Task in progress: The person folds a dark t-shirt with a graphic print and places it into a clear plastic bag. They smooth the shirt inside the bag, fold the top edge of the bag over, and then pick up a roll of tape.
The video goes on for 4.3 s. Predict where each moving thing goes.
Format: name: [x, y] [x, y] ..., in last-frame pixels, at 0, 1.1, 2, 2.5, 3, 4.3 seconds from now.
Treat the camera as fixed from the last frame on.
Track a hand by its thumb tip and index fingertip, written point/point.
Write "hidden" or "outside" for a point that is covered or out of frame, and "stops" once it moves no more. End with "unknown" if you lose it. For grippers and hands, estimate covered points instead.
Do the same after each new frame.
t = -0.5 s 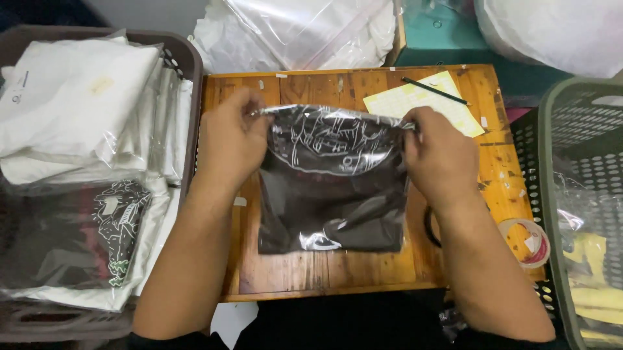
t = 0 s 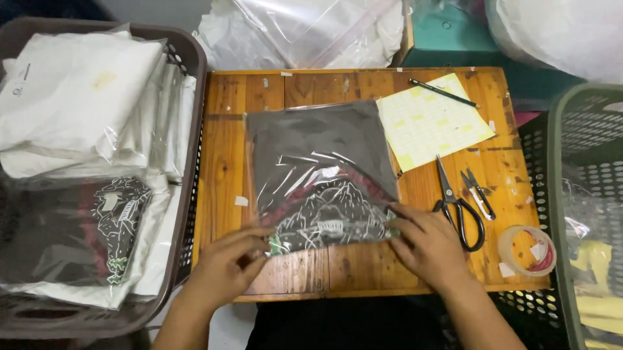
roll of masking tape: [527, 251] [527, 251] [537, 235] [353, 174] [342, 155] [351, 157]
left hand: [269, 260]/[272, 247] [339, 192]/[321, 153] [374, 208]/[368, 165] [375, 214]/[351, 142] [342, 174]/[349, 140] [356, 191]/[349, 141]
right hand: [389, 237]/[392, 221] [328, 230]/[338, 181] [510, 248]/[518, 246] [366, 210]/[363, 184] [348, 186]/[351, 166] [365, 190]/[357, 171]

